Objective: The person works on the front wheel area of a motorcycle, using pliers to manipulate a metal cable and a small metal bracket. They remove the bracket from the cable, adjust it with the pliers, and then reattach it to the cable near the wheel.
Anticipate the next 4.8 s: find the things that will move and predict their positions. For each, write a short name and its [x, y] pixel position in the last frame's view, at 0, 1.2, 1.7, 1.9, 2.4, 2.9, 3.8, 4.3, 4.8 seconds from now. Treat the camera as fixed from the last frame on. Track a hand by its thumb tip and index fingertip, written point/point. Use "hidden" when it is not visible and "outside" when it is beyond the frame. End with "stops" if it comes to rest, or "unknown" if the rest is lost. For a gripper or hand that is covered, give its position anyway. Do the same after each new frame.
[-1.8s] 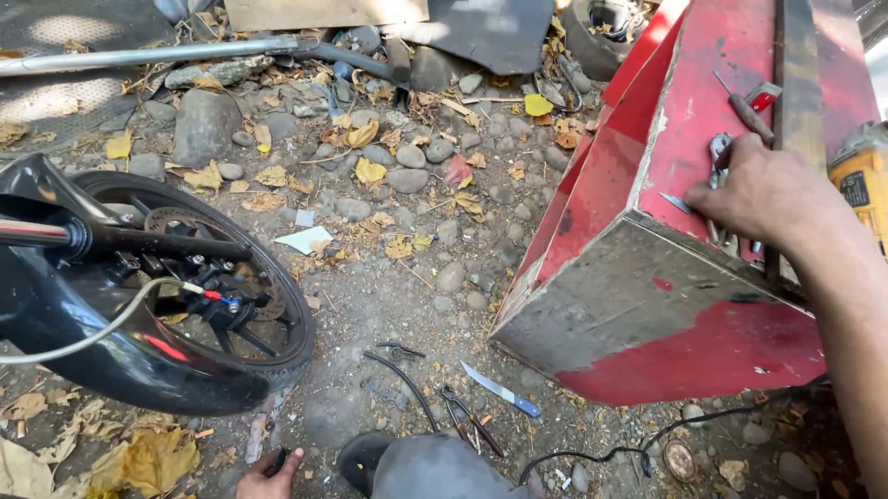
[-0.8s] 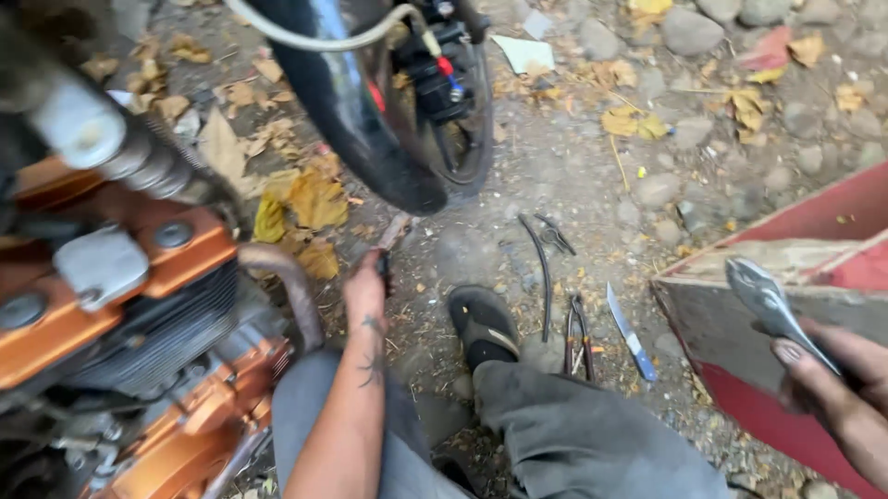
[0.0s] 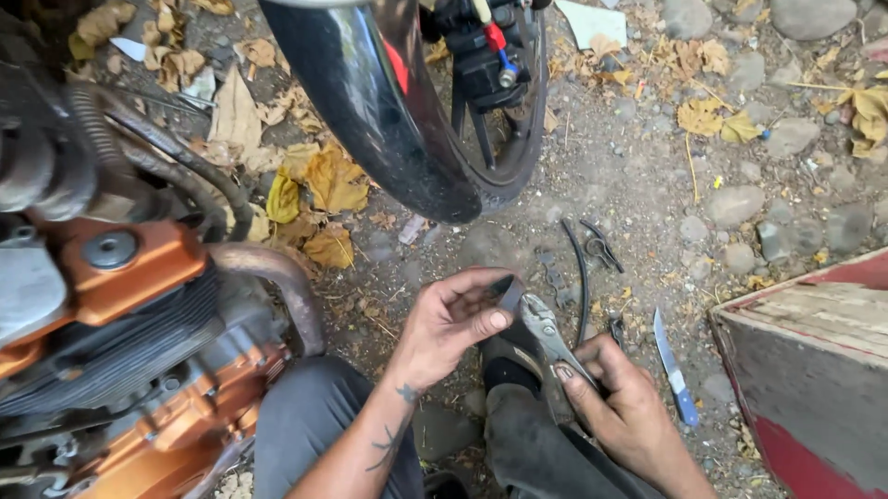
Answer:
silver slip-joint pliers: [558, 358] [579, 313] [548, 340] [539, 337] [554, 307] [531, 324] [490, 266] stops
pincers with maroon and yellow handles: [616, 333] [616, 333] [616, 333] [616, 333] [616, 333] [616, 333] [616, 333] [603, 345] [610, 370]
small folded metal bracket: [508, 292] [534, 292] [499, 326] [495, 323] [523, 317] [505, 290] [488, 339] [504, 322] [494, 235]
left hand: [506, 324]/[513, 277] [539, 318]/[547, 276] [518, 337]/[506, 320] [507, 334]/[497, 316] [531, 325]/[535, 294] [509, 303]/[508, 270] [495, 354]/[493, 342] [495, 337]/[511, 311] [512, 254]/[498, 213]
right hand: [568, 381]/[570, 370] [569, 361]/[561, 337] [529, 362]/[539, 363] [527, 358]/[533, 354] [529, 315]/[536, 308] [536, 347]/[535, 340] [549, 337]/[562, 313] [590, 372]/[608, 364] [611, 376]/[621, 368]

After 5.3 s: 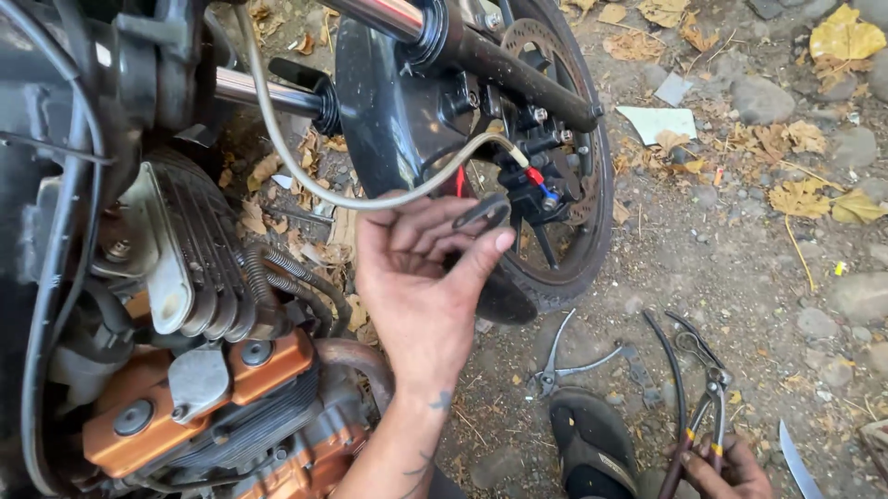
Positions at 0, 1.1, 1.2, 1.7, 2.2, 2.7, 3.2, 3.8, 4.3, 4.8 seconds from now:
pincers with maroon and yellow handles: [705, 430] [679, 401] [677, 402] [698, 414] [583, 390] [412, 272] [408, 272] [395, 240] hidden [357, 249]
small folded metal bracket: [481, 215] [430, 175] [432, 182] [428, 173] [451, 141] [450, 161] [447, 158] [447, 160] [442, 171] [420, 157]
left hand: [503, 240]/[428, 193] [422, 195]/[406, 153] [420, 195]/[407, 157] [369, 187]/[421, 128] [435, 143]/[440, 109] [425, 149]/[442, 135] [422, 154]/[443, 134] [432, 175]/[440, 125] [424, 174]/[439, 141] [424, 175]/[400, 136]
right hand: [696, 465]/[703, 452] [674, 439]/[674, 423] [671, 438]/[672, 421] [686, 451]/[683, 437] [628, 409]/[578, 392] [560, 406]/[468, 270] [545, 388]/[469, 272] [591, 345]/[472, 245] [619, 334]/[515, 241] [597, 353]/[485, 261]

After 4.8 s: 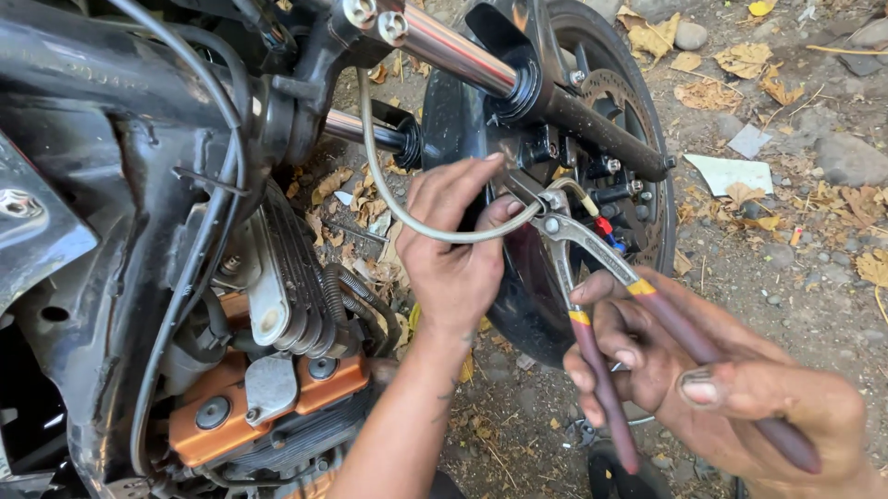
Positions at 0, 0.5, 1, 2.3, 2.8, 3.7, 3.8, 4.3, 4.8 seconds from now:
pincers with maroon and yellow handles: [605, 294] [586, 310] [578, 316] [692, 193] [643, 142] [632, 116] [628, 119] [642, 127] [676, 239]
small folded metal bracket: [520, 186] [528, 195] [532, 187] [592, 163] [576, 163] [573, 162] [570, 159] [585, 170] [572, 287]
left hand: [520, 203]/[505, 165] [516, 199]/[513, 170] [519, 199]/[515, 160] [593, 204]/[586, 180] [574, 205]/[567, 170] [571, 192]/[582, 169] [567, 190]/[570, 164] [586, 194]/[588, 173] [565, 306]/[553, 264]
right hand: [712, 393]/[588, 291] [659, 420]/[561, 308] [638, 424]/[567, 304] [642, 229]/[670, 226] [604, 177]/[619, 153] [598, 157]/[629, 142] [594, 157]/[627, 144] [605, 172]/[645, 161] [643, 273]/[642, 258]

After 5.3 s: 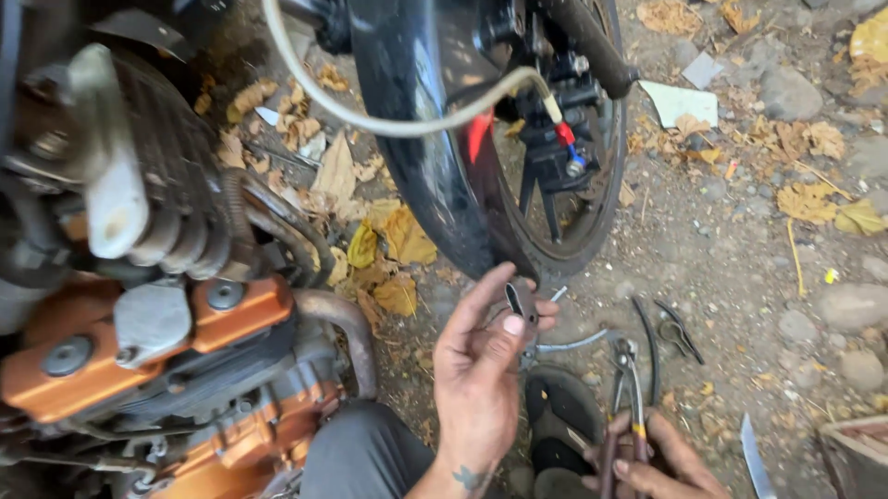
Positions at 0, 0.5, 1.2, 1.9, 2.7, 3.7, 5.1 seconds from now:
pincers with maroon and yellow handles: [626, 419] [646, 435] [673, 431] [672, 426] [672, 432] [665, 428] [651, 449]
small folded metal bracket: [519, 301] [537, 329] [581, 351] [588, 368] [597, 373] [581, 341] [591, 363]
left hand: [520, 325]/[503, 269] [541, 362]/[537, 293] [579, 370]/[589, 340] [584, 392]/[593, 354] [597, 389]/[593, 370] [569, 363]/[560, 334] [584, 392]/[568, 366]
right hand: [631, 465]/[618, 425] outside/[640, 452] outside/[668, 467] [663, 484]/[658, 446] [661, 484]/[656, 451] outside/[656, 462] [646, 470]/[666, 446]

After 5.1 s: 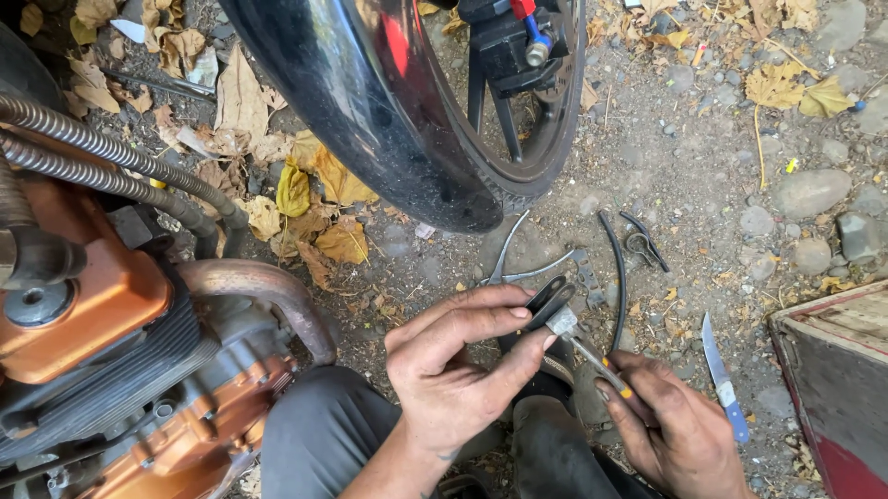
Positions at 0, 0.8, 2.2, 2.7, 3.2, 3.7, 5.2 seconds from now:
silver slip-joint pliers: [513, 266] [513, 266] [513, 266] [513, 266] [513, 266] [528, 258] [558, 300]
pincers with maroon and yellow handles: [613, 380] [611, 381] [573, 381] [630, 392] [650, 365] [541, 290] [709, 332]
small folded metal bracket: [549, 302] [553, 316] [546, 338] [625, 336] [652, 316] [495, 263] [627, 288]
left hand: [545, 343]/[525, 317] [544, 350]/[547, 284] [588, 349]/[587, 301] [560, 312]/[545, 320] [572, 359]/[561, 349] [525, 283]/[517, 268] [529, 310]/[567, 277]
right hand: [609, 401]/[629, 376] [591, 406]/[579, 392] [559, 389]/[554, 361] [625, 404]/[617, 432] [620, 378]/[623, 381] [540, 305]/[541, 282] [733, 349]/[734, 327]

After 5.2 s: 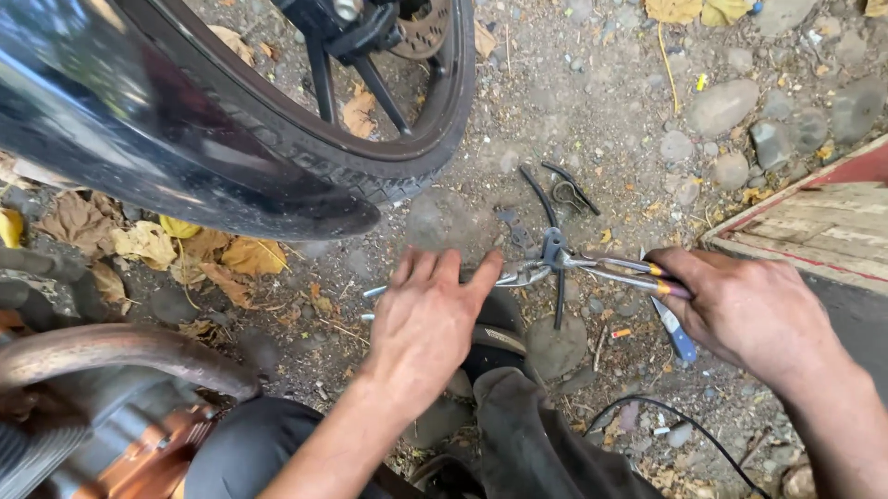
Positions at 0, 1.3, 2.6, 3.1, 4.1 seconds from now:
silver slip-joint pliers: [479, 281] [453, 333] [447, 308] [453, 325] [469, 323]
pincers with maroon and yellow handles: [645, 277] [580, 318] [549, 323] [547, 339] [571, 340]
small folded metal bracket: [552, 249] [505, 311] [494, 303] [492, 321] [516, 323]
left hand: [450, 298]/[485, 253] [431, 341]/[427, 334] [421, 316]/[430, 306] [440, 330]/[435, 329] [466, 332]/[442, 331]
right hand: [669, 291]/[668, 267] [597, 326]/[569, 294] [553, 334]/[558, 340] [548, 349]/[555, 359] [588, 354]/[581, 339]

